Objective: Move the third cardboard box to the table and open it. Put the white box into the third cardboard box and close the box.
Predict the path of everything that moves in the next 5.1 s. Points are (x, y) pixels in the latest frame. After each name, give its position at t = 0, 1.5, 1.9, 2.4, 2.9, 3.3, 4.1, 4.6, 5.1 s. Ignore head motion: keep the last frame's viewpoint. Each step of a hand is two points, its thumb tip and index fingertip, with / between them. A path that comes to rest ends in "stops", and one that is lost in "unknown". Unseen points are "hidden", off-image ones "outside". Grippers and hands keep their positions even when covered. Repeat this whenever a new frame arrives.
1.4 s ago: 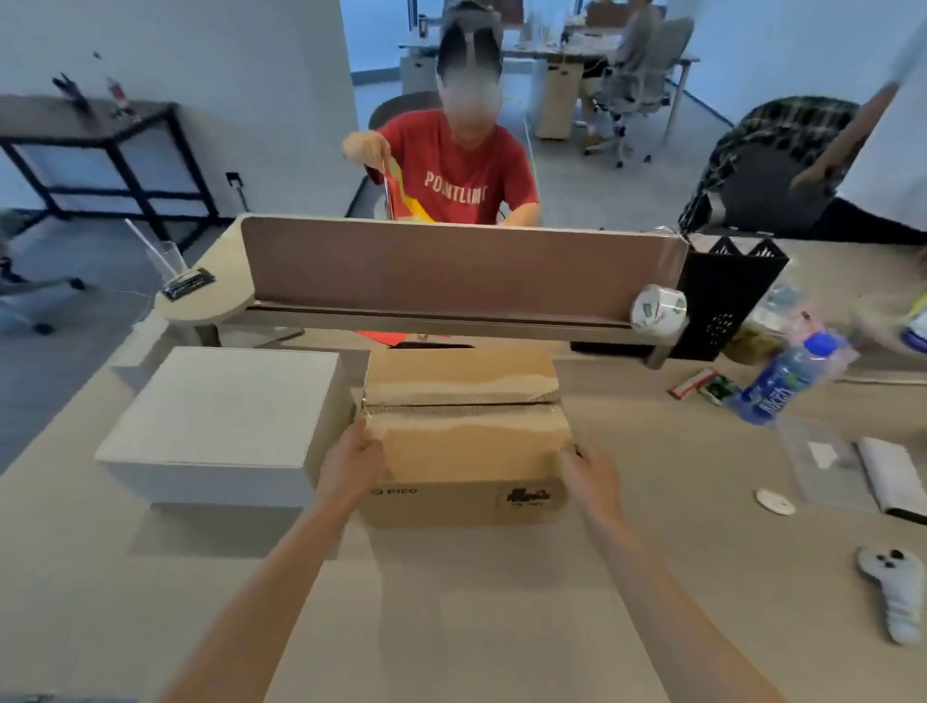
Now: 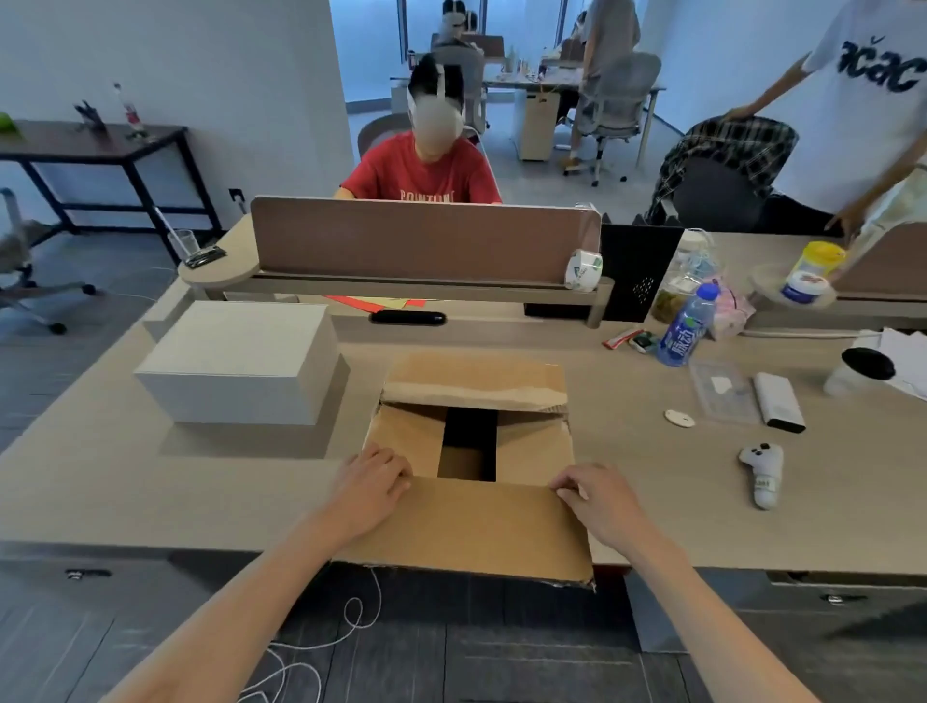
brown cardboard box: (469, 464) (474, 455) (470, 444) (463, 440) (482, 442) stops
white box: (240, 359) (240, 359) (240, 359) (240, 359) (240, 359) (240, 359) (242, 347) (194, 323) (230, 248)
left hand: (410, 473)/(412, 464) (455, 397)/(433, 345) (431, 353)/(434, 312) (373, 413)/(379, 388) (395, 446)/(395, 413) (292, 391)/(300, 370) (191, 328)/(196, 332) (133, 323)/(140, 319) (136, 251)/(123, 220)
right hand: (560, 485)/(547, 484) (478, 400)/(511, 349) (534, 348)/(546, 315) (567, 422)/(571, 399) (479, 423)/(474, 391) (339, 385)/(338, 358) (277, 327)/(291, 342) (252, 299)/(255, 309) (344, 234)/(332, 238)

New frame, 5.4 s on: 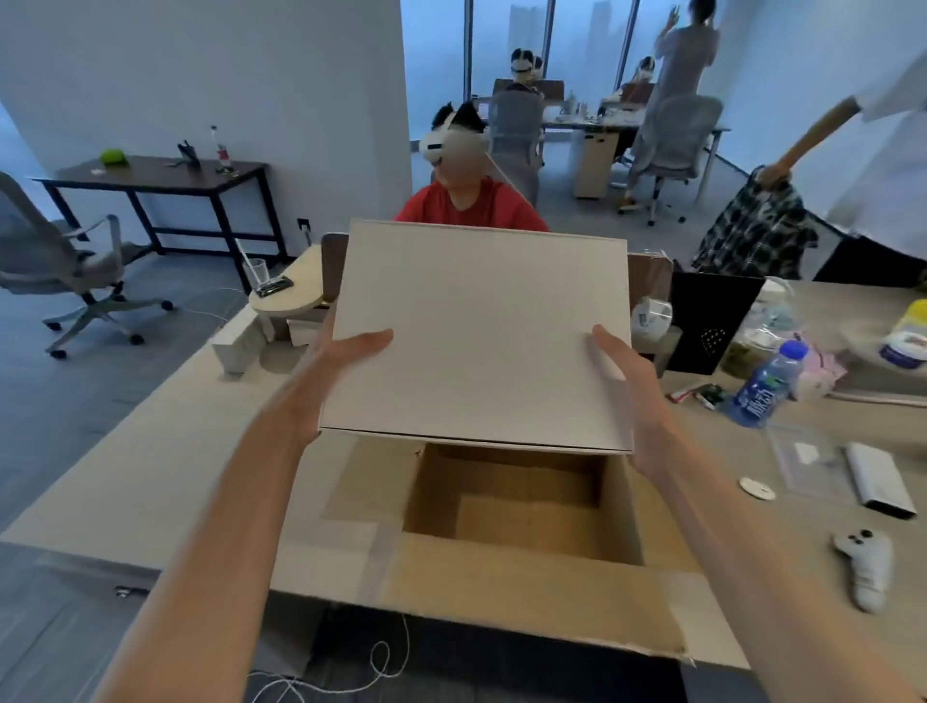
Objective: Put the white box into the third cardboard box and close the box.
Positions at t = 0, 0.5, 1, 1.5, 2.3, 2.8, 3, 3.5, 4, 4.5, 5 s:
brown cardboard box: (521, 515) (521, 515) (521, 515) (521, 515) (524, 499) (527, 489) (527, 502) (526, 499) (527, 514) (529, 514) (534, 507)
white box: (481, 335) (536, 441) (527, 480) (524, 491) (524, 491) (524, 491) (524, 491) (524, 491) hidden hidden hidden
left hand: (396, 340)/(387, 301) (463, 422)/(458, 401) (470, 465)/(465, 457) (418, 451)/(415, 436) (479, 531)/(486, 498) (479, 563)/(488, 556) (461, 467)/(471, 456) (460, 396)/(438, 382) (417, 414)/(422, 424) (497, 467)/(502, 445) (500, 443)/(504, 420)
right hand: (589, 326)/(572, 324) (632, 439)/(609, 443) (602, 447)/(599, 450) (652, 478)/(651, 467) (573, 556)/(560, 522) (576, 592)/(564, 557) (587, 495)/(592, 480) (612, 396)/(633, 404) (659, 423)/(634, 440) (555, 471)/(564, 445) (552, 449)/(559, 420)

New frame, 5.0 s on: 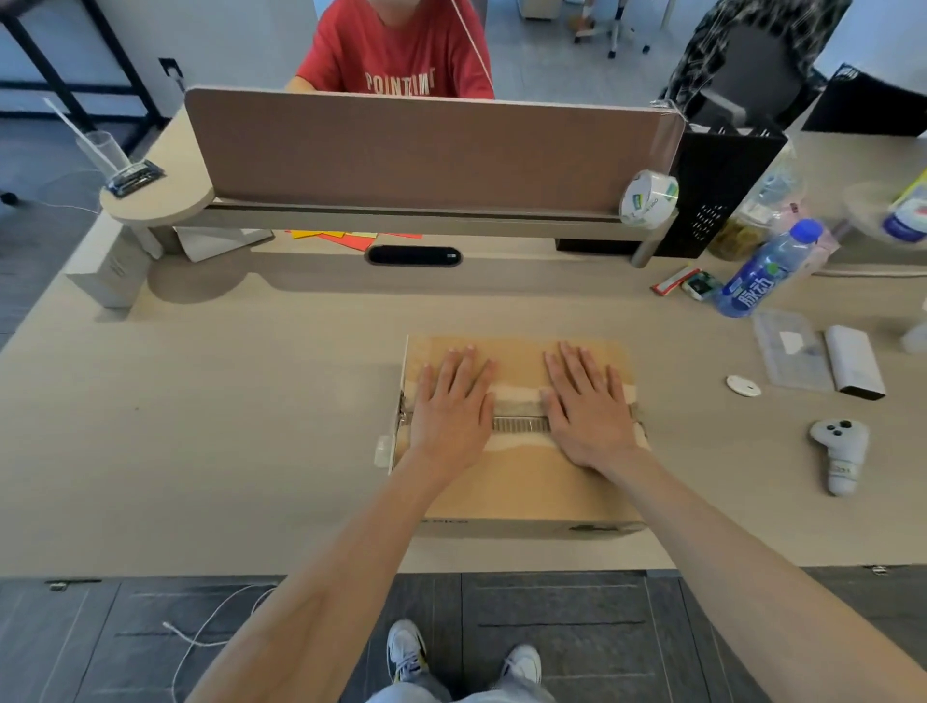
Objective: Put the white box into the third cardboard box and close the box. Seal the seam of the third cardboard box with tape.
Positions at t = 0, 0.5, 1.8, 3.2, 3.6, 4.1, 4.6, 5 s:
brown cardboard box: (519, 432) (522, 388) (523, 377) stops
roll of clear tape: (647, 199) (647, 199) (655, 196) (652, 251) (517, 328) (490, 341) (485, 344) (494, 346)
left hand: (489, 393)/(487, 357) (495, 348)/(495, 314) (665, 201)/(647, 216) (586, 199)/(583, 208) (417, 302)/(401, 303) (381, 340)/(381, 345) (378, 342)/(379, 352) (390, 346)/(389, 356)
right hand: (548, 388)/(553, 349) (549, 345)/(555, 311) (673, 172)/(687, 175) (639, 212)/(631, 203) (484, 302)/(482, 282) (446, 309)/(468, 311) (455, 320)/(459, 317) (465, 322)/(470, 319)

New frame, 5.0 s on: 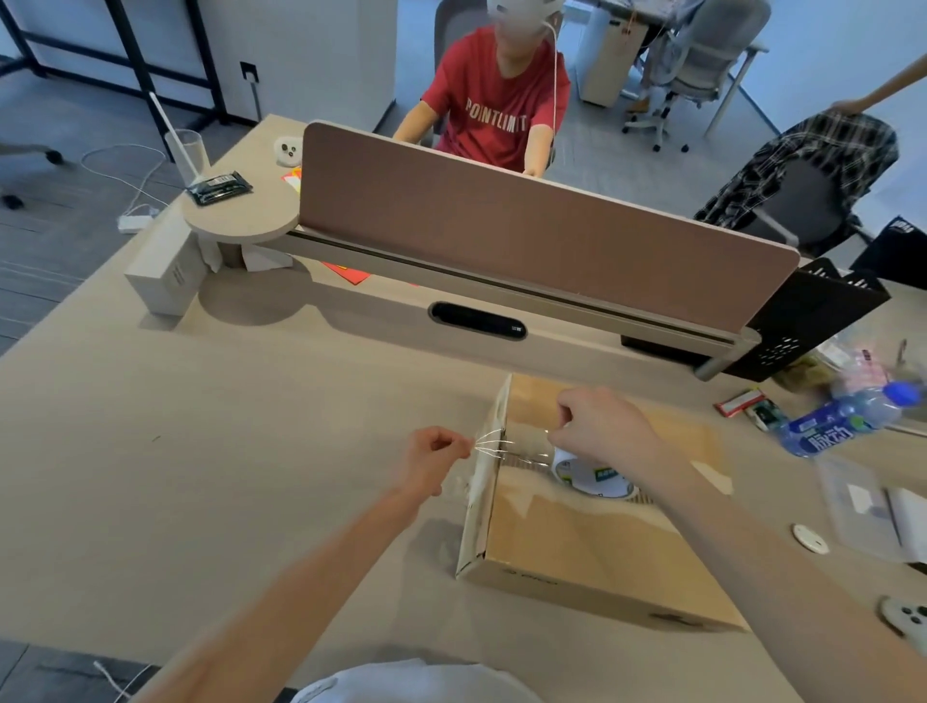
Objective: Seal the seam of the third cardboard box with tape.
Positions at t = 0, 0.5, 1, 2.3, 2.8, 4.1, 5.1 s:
roll of clear tape: (592, 468) (590, 469) (588, 470) (591, 469) (592, 468) (807, 539) (761, 539)
left hand: (470, 438)/(468, 449) (466, 442)/(466, 451) (488, 454)/(485, 467) (527, 483)/(508, 462) (578, 478)/(541, 404) (615, 499)/(578, 424) (720, 514)/(686, 463)
right hand: (562, 432)/(569, 431) (557, 431)/(564, 429) (556, 432)/(566, 428) (546, 425)/(553, 413) (578, 409)/(592, 423) (798, 492)/(813, 499) (766, 496)/(776, 512)

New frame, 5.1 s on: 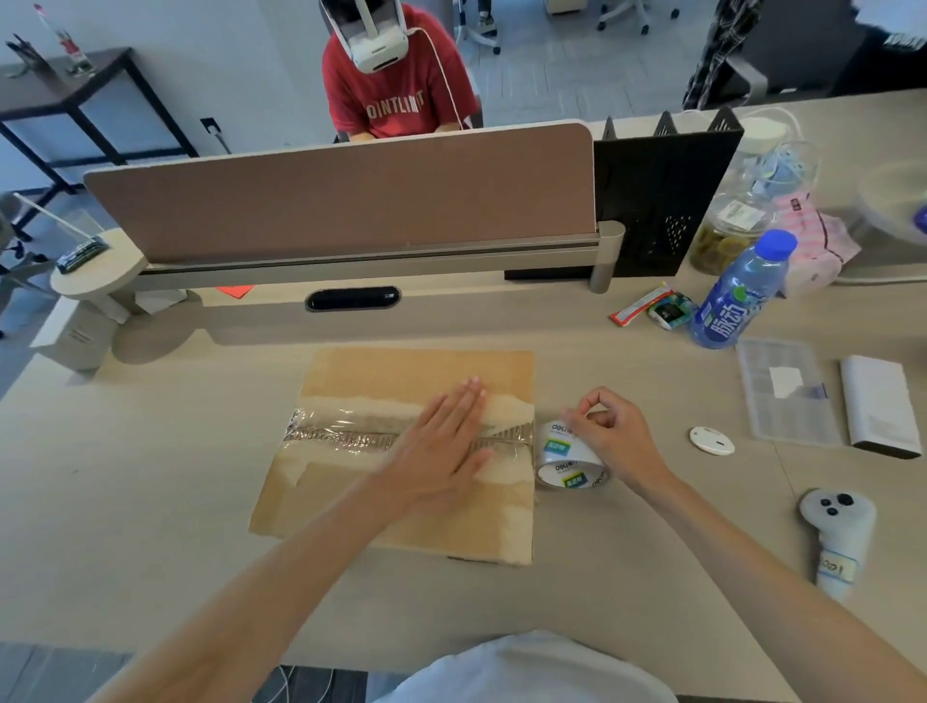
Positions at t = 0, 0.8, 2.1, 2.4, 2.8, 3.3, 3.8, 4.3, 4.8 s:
roll of clear tape: (572, 455) (621, 509) (611, 503) (602, 504) stops
small white oval cutter: (711, 439) (711, 439) (711, 439) (711, 439) (616, 461) (578, 438) (554, 458) (544, 479) (533, 512)
left hand: (488, 439)/(478, 394) (528, 460)/(513, 389) (527, 445)/(502, 376) (515, 487)/(506, 374) (521, 423)/(512, 377) (509, 424)/(509, 384) stops
right hand: (560, 409)/(580, 423) (579, 452)/(609, 494) (554, 457)/(580, 491) (634, 445)/(635, 431) (639, 489)/(620, 454) (568, 441)/(560, 435) (560, 459)/(542, 447) (543, 468)/(551, 483) (529, 501)/(543, 519)

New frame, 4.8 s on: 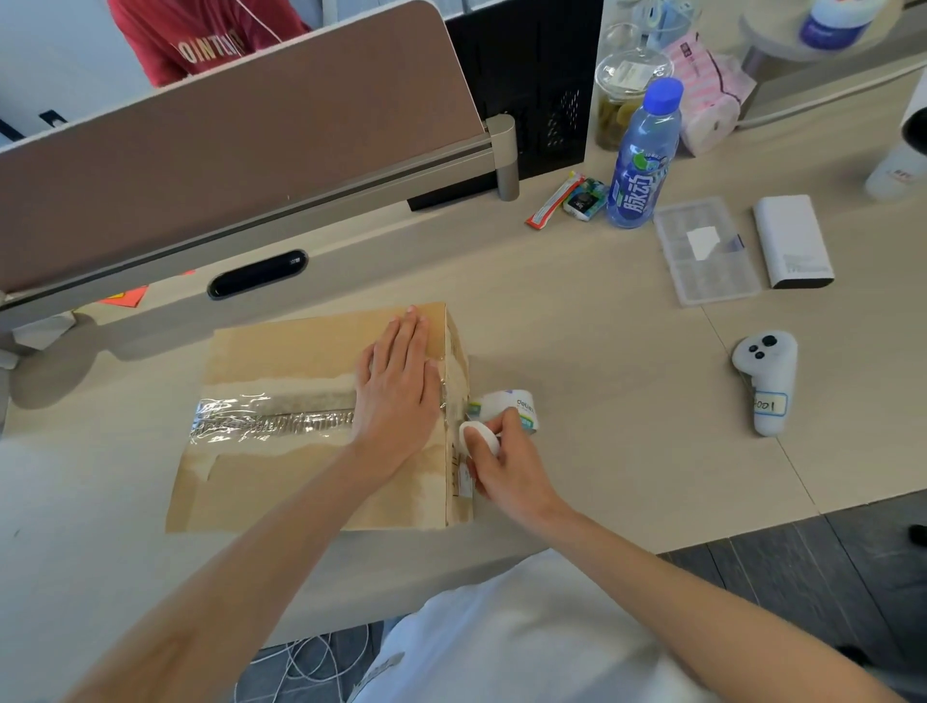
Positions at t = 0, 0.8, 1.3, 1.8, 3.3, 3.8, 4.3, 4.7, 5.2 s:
roll of clear tape: (507, 410) (493, 423) (509, 446) (555, 411) (431, 112) (447, 131) (451, 129) (441, 124) (444, 133)
small white oval cutter: (478, 438) (608, 350) stops
left hand: (428, 360)/(420, 320) (432, 361)/(420, 317) (455, 390)/(417, 312) (466, 410)/(420, 314) outside outside/(398, 7) outside/(376, 26) (344, 45)/(318, 11) (257, 338)/(249, 316)
right hand: (469, 428)/(486, 442) (473, 407)/(471, 395) (481, 419)/(480, 422) (533, 367)/(531, 373) (438, 61)/(453, 54) (449, 76)/(462, 72) (447, 82)/(461, 80) (422, 42)/(435, 20) (329, 220)/(327, 204)

